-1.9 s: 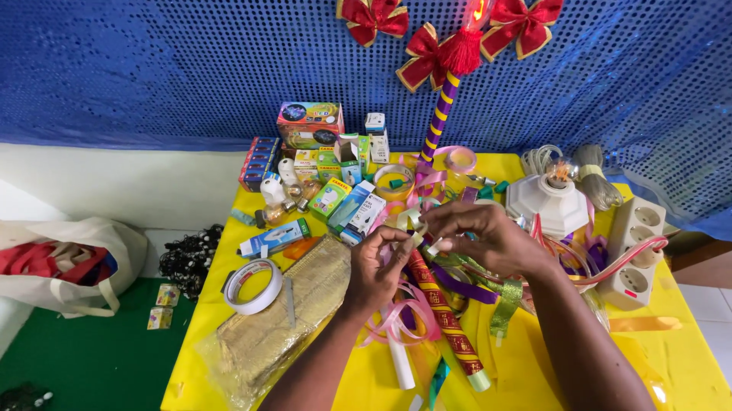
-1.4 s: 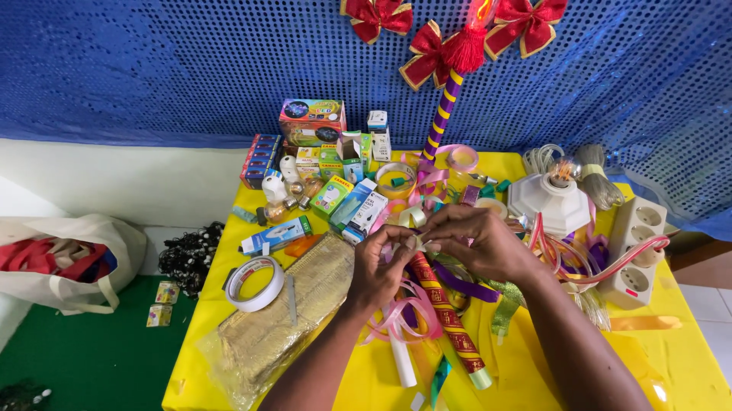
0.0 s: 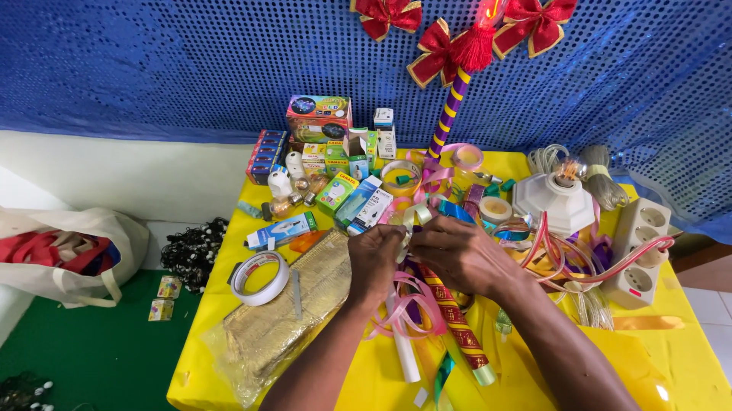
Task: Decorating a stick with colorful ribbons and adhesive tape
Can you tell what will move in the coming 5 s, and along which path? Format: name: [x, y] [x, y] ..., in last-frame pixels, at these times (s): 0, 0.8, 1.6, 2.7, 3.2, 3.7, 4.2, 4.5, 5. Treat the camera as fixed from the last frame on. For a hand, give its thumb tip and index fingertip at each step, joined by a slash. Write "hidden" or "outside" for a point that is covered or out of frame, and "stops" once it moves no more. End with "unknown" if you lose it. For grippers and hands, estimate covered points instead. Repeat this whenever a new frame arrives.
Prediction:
pale green ribbon strip: [408, 235] [410, 235] [418, 227] [405, 222] [416, 231] [425, 240] [426, 239] [423, 236] [405, 224]
left hand: [404, 231]/[408, 236] [402, 222]/[403, 221] [415, 232]/[412, 216] [396, 223]/[399, 218] [411, 232]/[413, 231] [420, 236]/[420, 238] [419, 237]/[420, 241] [416, 236]/[417, 240] [397, 224]/[397, 224]
right hand: [413, 259]/[411, 256] [433, 244]/[427, 248] [445, 234]/[426, 229] [461, 225]/[455, 228] [449, 226]/[441, 226] [437, 237]/[432, 237] [430, 241]/[426, 245] [436, 235]/[431, 241] [456, 207]/[451, 201]

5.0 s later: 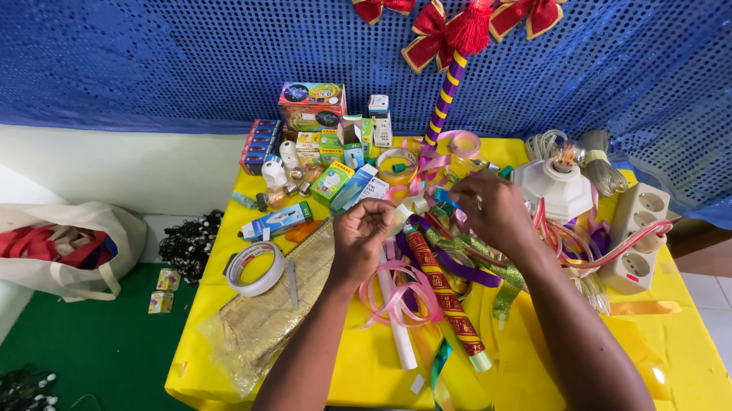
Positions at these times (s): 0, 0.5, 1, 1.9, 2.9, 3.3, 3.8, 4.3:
pale green ribbon strip: [403, 213] [408, 213] [410, 214] [419, 210] [438, 206] [439, 209] [437, 210] [445, 208]
left hand: [394, 213]/[394, 213] [399, 217]/[399, 218] [401, 217]/[401, 218] [410, 223]/[408, 224] [414, 237]/[415, 235] [413, 233]/[413, 233] [413, 230]/[412, 229] [411, 228]/[412, 227]
right hand: [454, 195]/[449, 189] [447, 210]/[440, 200] [422, 222]/[427, 208] [428, 213]/[423, 193] [465, 175]/[467, 165] [467, 176]/[469, 167] [466, 177]/[467, 168] [475, 175]/[476, 163]

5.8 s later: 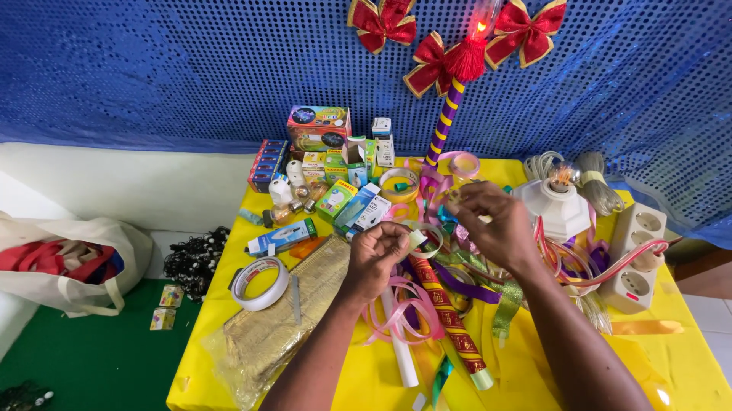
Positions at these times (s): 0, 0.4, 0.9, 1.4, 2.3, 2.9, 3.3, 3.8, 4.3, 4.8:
right hand: [451, 209]/[455, 215] [478, 189]/[475, 196] [436, 224]/[433, 229] [428, 237]/[420, 238] [431, 242]/[425, 247] [430, 241]/[424, 247] [429, 241]/[423, 248] [422, 241]/[418, 234] [428, 232]/[421, 230] [424, 228]/[422, 224]

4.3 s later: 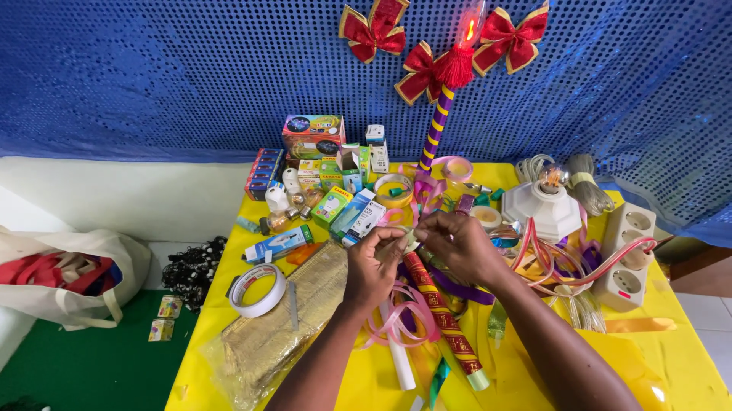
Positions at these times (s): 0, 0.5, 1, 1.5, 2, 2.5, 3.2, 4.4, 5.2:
pale green ribbon strip: [411, 241] [411, 241] [409, 235] [405, 240] [407, 236] [411, 232] [407, 233] [397, 248] [398, 248]
left hand: [405, 237]/[404, 236] [406, 240]/[407, 235] [401, 238]/[400, 237] [400, 239]/[405, 230] [396, 236]/[400, 228] [403, 237]/[407, 230] [404, 244]/[403, 233] [406, 273]/[413, 267] [413, 282]/[419, 275]
right hand: [421, 237]/[414, 235] [417, 233]/[415, 229] [418, 230]/[416, 225] [409, 237]/[401, 234] [415, 228]/[410, 223] [488, 135]/[483, 136] [413, 258]/[408, 245] [420, 275]/[418, 267] [420, 277]/[418, 272]

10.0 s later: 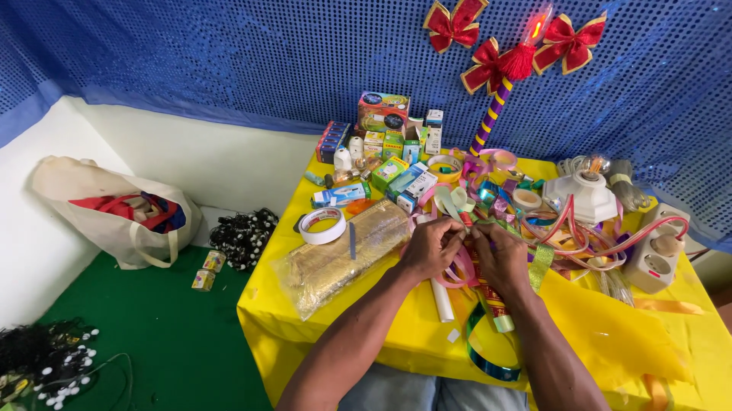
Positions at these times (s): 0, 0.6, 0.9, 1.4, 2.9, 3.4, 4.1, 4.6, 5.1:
pale green ribbon strip: [450, 207] [452, 209] [453, 209] [429, 199] [427, 198] [431, 205] [435, 201] stops
red and gold wrapped stick: [485, 276] [485, 276] [485, 276] [485, 276] [487, 258] [489, 258] [470, 245] stops
left hand: [463, 233]/[467, 233] [460, 236]/[465, 238] [458, 237]/[460, 240] [431, 219]/[434, 224] [429, 215]/[432, 221] [432, 219]/[434, 219] [436, 214]/[439, 219] [436, 204]/[437, 210] [449, 211]/[441, 206]
right hand: [474, 231]/[470, 231] [482, 229]/[478, 229] [494, 225]/[490, 223] [521, 216]/[523, 223] [478, 232]/[476, 217] [476, 232]/[476, 201] [463, 224]/[463, 192] stops

